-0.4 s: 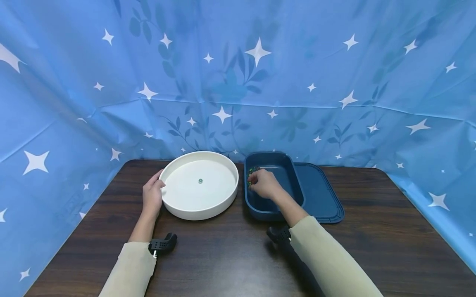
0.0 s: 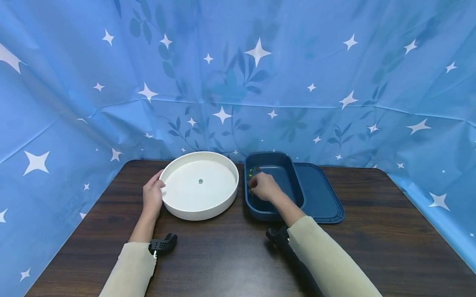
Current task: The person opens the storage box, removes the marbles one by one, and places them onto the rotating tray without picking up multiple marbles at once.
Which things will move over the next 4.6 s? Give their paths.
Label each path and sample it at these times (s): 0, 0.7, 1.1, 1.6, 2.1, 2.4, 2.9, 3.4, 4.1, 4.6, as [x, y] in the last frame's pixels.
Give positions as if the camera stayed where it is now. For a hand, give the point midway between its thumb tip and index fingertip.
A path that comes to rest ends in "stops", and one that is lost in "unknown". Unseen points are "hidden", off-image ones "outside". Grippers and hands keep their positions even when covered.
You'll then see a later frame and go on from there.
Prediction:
light green glass marble: hidden [250, 186] [245, 175] [226, 174] [209, 176] hidden hidden hidden [202, 191] [202, 191]
right hand: [253, 190] [253, 186] [247, 173] [230, 173] [212, 176] [205, 182] [204, 190] [204, 192] [216, 175] [246, 174]

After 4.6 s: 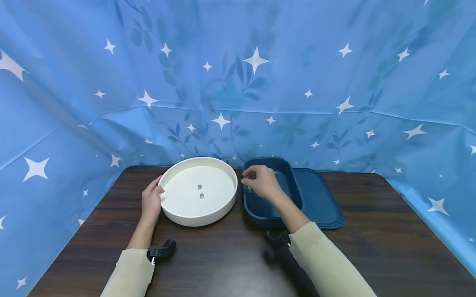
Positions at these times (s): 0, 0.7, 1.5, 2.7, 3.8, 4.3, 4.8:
green glass marble: [249, 191] [249, 191] [250, 193] [221, 181] [204, 191] [205, 194] [206, 197]
right hand: [245, 179] [253, 190] [252, 196] [225, 181] [208, 191] [208, 193] [216, 179]

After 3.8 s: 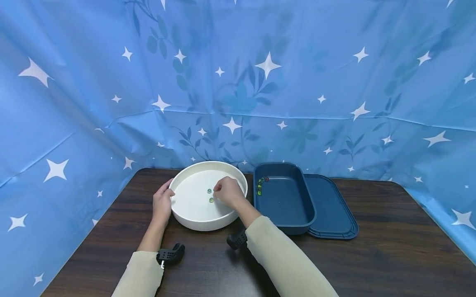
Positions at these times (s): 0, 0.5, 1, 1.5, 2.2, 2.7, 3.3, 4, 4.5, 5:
green glass marble: [214, 196] [216, 198] [217, 206] stops
yellow glass marble: [259, 193] [259, 193] [259, 193] [259, 193] [259, 193] [259, 193] [260, 193] [254, 184] [234, 181] [217, 181]
right hand: [218, 194] [218, 197] [226, 183] [254, 181] [264, 191] [264, 194] [263, 193] [256, 183] [236, 181] [219, 181]

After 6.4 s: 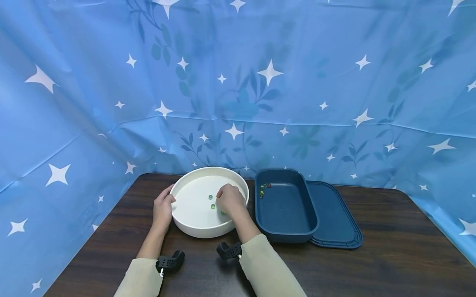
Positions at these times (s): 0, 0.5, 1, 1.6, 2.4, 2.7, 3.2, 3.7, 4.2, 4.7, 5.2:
right hand: [222, 200] [225, 188] [261, 174] [267, 178] [267, 194] [264, 195] [265, 193] [267, 193] [266, 192] [265, 180] [244, 185]

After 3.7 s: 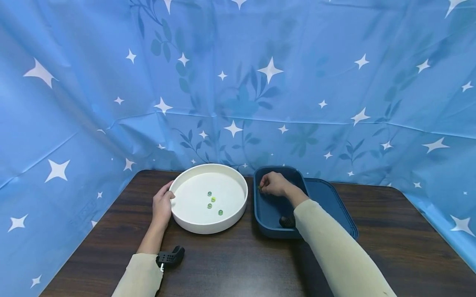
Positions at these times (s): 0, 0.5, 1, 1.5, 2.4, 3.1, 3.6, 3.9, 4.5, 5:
red glass marble: hidden hidden hidden [241, 182] [218, 200] [217, 202] [214, 208] stops
right hand: [266, 190] [265, 189] [264, 177] [244, 182] [219, 203] [219, 201] [254, 195] [268, 210] [267, 219] [265, 215]

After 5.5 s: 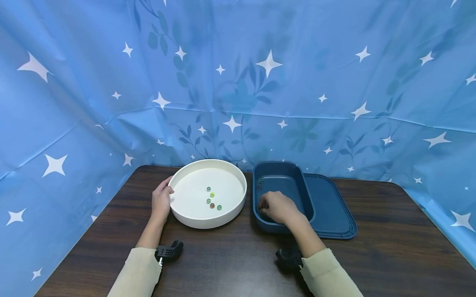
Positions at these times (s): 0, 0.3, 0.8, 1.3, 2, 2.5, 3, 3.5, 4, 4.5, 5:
red glass marble: hidden hidden [261, 205] [263, 200] [231, 190] [215, 195] [216, 200] stops
right hand: [264, 211] [264, 210] [264, 207] [266, 202] [235, 191] [218, 196] [219, 202] [223, 193] [256, 180] [264, 189] [263, 192]

